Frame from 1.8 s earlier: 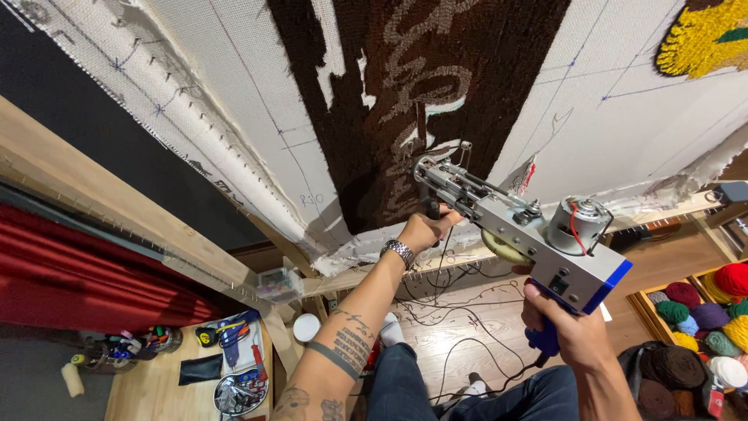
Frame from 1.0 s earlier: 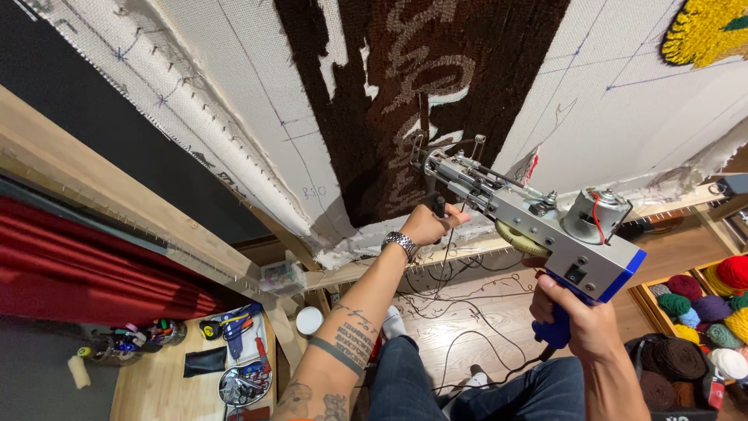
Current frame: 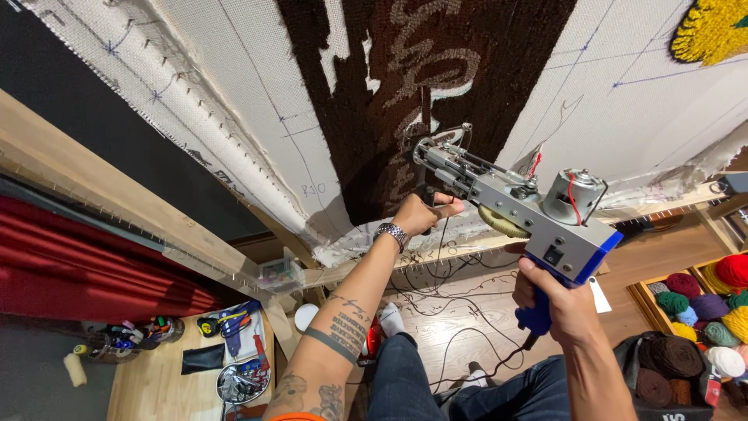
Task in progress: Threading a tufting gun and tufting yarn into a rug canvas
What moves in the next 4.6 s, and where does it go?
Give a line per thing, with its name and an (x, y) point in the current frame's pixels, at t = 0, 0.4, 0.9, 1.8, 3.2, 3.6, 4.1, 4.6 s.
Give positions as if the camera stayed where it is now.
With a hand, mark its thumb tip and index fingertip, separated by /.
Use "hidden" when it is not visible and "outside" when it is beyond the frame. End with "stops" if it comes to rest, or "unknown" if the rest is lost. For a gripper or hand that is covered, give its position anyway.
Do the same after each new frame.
silver and blue tufting gun: (525, 219) (510, 206) (485, 205) (480, 206) (511, 224) (505, 217) (493, 199) (487, 195)
brown yarn strand: (442, 242) (439, 232) (430, 227) (436, 223) (447, 230) (437, 229) (430, 222) (431, 220)
left hand: (461, 209)/(458, 204) (456, 195)/(448, 189) (437, 183)/(433, 175) (428, 179)/(425, 176) (449, 196)/(441, 194) (445, 191)/(438, 188) (437, 175)/(432, 170) (433, 169)/(426, 163)
right hand: (520, 260)/(526, 274) (502, 246)/(507, 270) (465, 249)/(482, 241) (471, 252)/(473, 246) (510, 279)/(511, 279) (502, 268)/(504, 269) (488, 251)/(486, 245) (487, 246)/(488, 262)

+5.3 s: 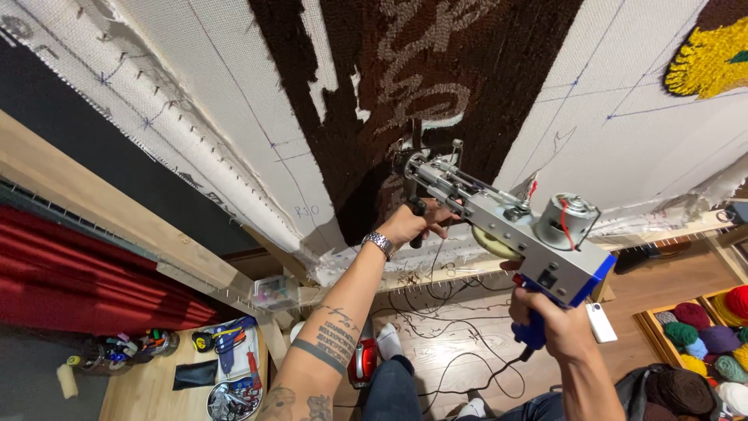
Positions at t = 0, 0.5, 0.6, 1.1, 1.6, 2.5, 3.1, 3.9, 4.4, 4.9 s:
silver and blue tufting gun: (521, 236) (545, 253) (535, 252) (552, 269) (551, 275) (479, 256) (401, 251) (442, 238) (453, 227) (501, 238)
brown yarn strand: (437, 255) (441, 266) (443, 267) (464, 276) (452, 293) (445, 308) (562, 344) (507, 351) (453, 358) (453, 358)
left hand: (452, 213)/(442, 220) (464, 221)/(467, 225) (459, 227)/(462, 231) (393, 163)/(402, 166) (463, 255)/(451, 242) (421, 241)/(415, 258) (344, 233)/(346, 254) (366, 244)/(377, 246) (397, 221)/(392, 226) (426, 228)/(429, 243)
right hand: (518, 291)/(504, 267) (542, 311)/(524, 290) (536, 313)/(517, 289) (550, 324)/(534, 301) (557, 338)/(546, 324) (534, 338)/(548, 332) outside unknown

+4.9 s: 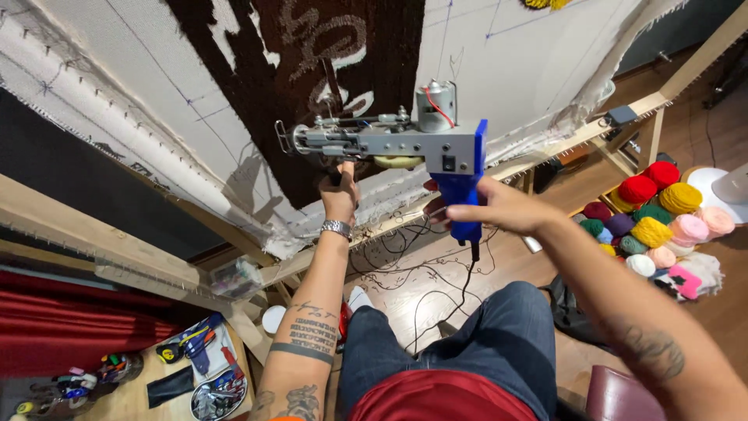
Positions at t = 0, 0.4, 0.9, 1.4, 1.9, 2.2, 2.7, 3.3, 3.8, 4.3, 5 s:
silver and blue tufting gun: (411, 144) (435, 169) (425, 178) (416, 174) (428, 174) (432, 176) (428, 174) (418, 168) (389, 165) (381, 166) (380, 160)
brown yarn strand: (392, 251) (392, 251) (349, 196) (340, 198) (345, 192) (350, 197) (347, 202) (343, 196) (347, 190) (340, 188) (329, 178)
left hand: (354, 160)/(360, 174) (372, 171)/(373, 184) (372, 162)/(371, 164) (368, 163)/(366, 172) (370, 165)/(371, 168) (375, 171)/(376, 176) (369, 179)/(371, 181) (366, 170)/(367, 176) (362, 151)/(360, 153) (336, 153)/(333, 158) (337, 131)/(326, 136)
right hand: (448, 214)/(437, 201) (432, 205)/(441, 219) (409, 208)/(416, 228) (403, 205)/(403, 216) (416, 207)/(419, 221) (417, 209)/(422, 222) (414, 209)/(415, 210) (405, 201)/(408, 207) (376, 191)/(380, 202) (363, 196)/(362, 202) (362, 193)/(368, 201)

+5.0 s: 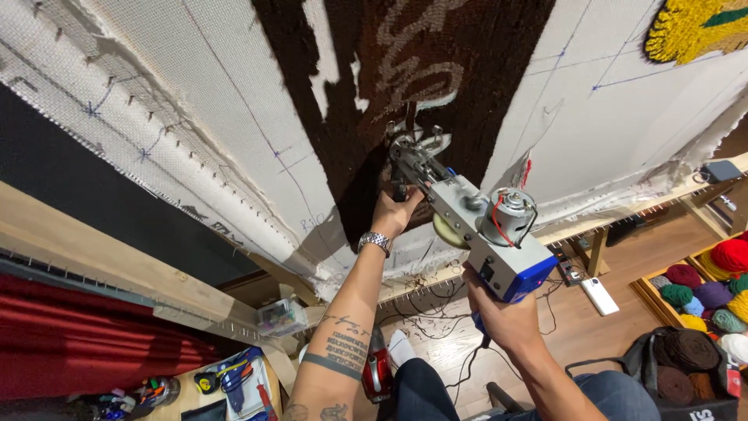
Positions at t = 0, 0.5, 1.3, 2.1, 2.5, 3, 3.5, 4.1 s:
silver and blue tufting gun: (478, 229) (531, 247) (560, 255) (539, 254) (530, 249) (483, 239) (495, 264) (499, 264)
brown yarn strand: (428, 255) (447, 264) (449, 270) (441, 275) (438, 272) (428, 263) (436, 269) (443, 269)
left hand: (425, 189)/(407, 188) (454, 216)/(458, 229) (469, 221)/(473, 229) (457, 237)/(460, 245) (458, 232)/(454, 243) (440, 214)/(438, 211) (443, 229)/(433, 221) (448, 230)/(438, 224)
right hand: (465, 275)/(470, 284) (527, 305)/(531, 300) (557, 315)/(555, 305) (536, 311)/(524, 293) (527, 306)/(523, 297) (470, 296)/(479, 293) (490, 329)/(501, 324) (497, 330)/(505, 327)

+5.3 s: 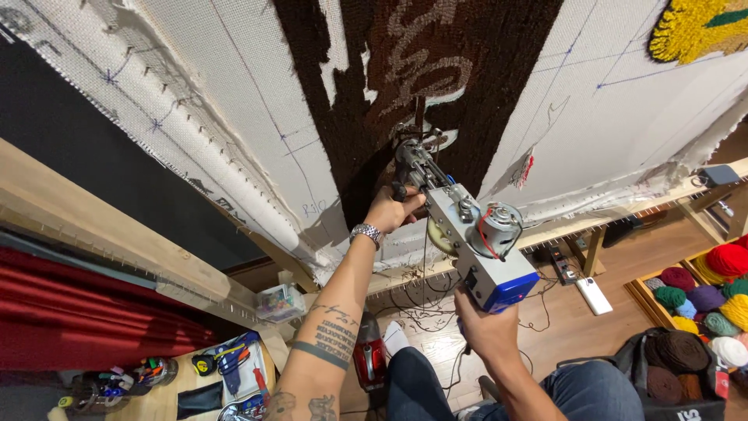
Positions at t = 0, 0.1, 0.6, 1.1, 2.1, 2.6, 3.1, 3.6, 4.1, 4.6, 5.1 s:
silver and blue tufting gun: (467, 234) (472, 234) (475, 224) (464, 223) (503, 221) (559, 236) (531, 232) (523, 221) (503, 216) (480, 218) (478, 213)
brown yarn strand: (425, 251) (423, 250) (431, 246) (427, 248) (442, 240) (472, 248) (450, 255) (446, 250) (452, 244) (440, 247) (441, 247)
left hand: (425, 195)/(421, 196) (423, 195)/(420, 195) (421, 187)/(417, 188) (423, 188)/(406, 186) (444, 189)/(446, 207) (479, 197)/(476, 209) (460, 213)/(466, 217) (453, 208)/(457, 214) (454, 201)/(444, 215) (430, 191)/(423, 186) (426, 182)/(420, 175)
right hand: (456, 291)/(464, 294) (456, 291)/(454, 289) (458, 279)/(459, 295) (458, 284)/(472, 262) (495, 284)/(491, 267) (554, 305)/(545, 299) (529, 300)/(513, 277) (521, 289)/(508, 270) (504, 281)/(500, 255) (467, 280)/(471, 290) (464, 270)/(461, 261)

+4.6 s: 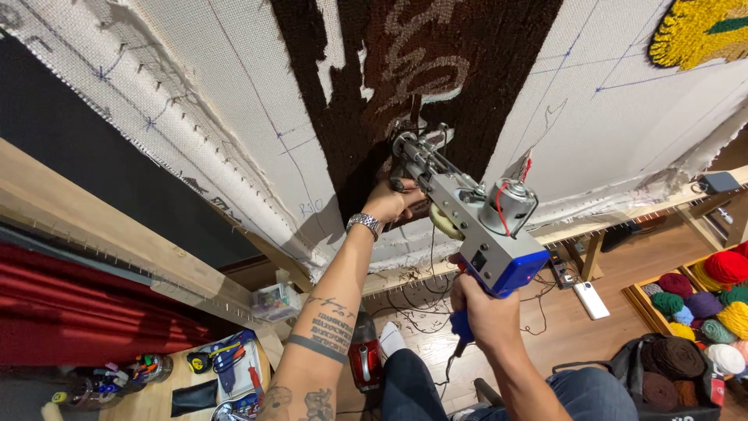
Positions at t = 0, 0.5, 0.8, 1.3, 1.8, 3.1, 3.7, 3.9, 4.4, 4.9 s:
silver and blue tufting gun: (473, 220) (471, 215) (476, 216) (538, 240) (557, 243) (569, 247) (556, 247) (559, 250) (563, 247) (553, 251)
brown yarn strand: (432, 249) (433, 246) (443, 238) (457, 247) (470, 256) (490, 262) stops
left hand: (424, 192)/(418, 187) (421, 183)/(416, 176) (427, 183)/(425, 182) (467, 205)/(468, 213) (466, 201)/(465, 193) (401, 141)/(402, 139) (405, 155)/(397, 146) (405, 144)/(404, 136) (395, 157)/(392, 156) (401, 140)/(399, 138)
right hand: (458, 283)/(461, 293) (455, 273)/(452, 263) (459, 279)/(454, 266) (528, 313)/(526, 295) (546, 314)/(539, 293) (555, 315)/(549, 288) (544, 320)/(542, 290) (548, 322)/(541, 289) (552, 320)/(548, 287) (546, 326)/(531, 295)

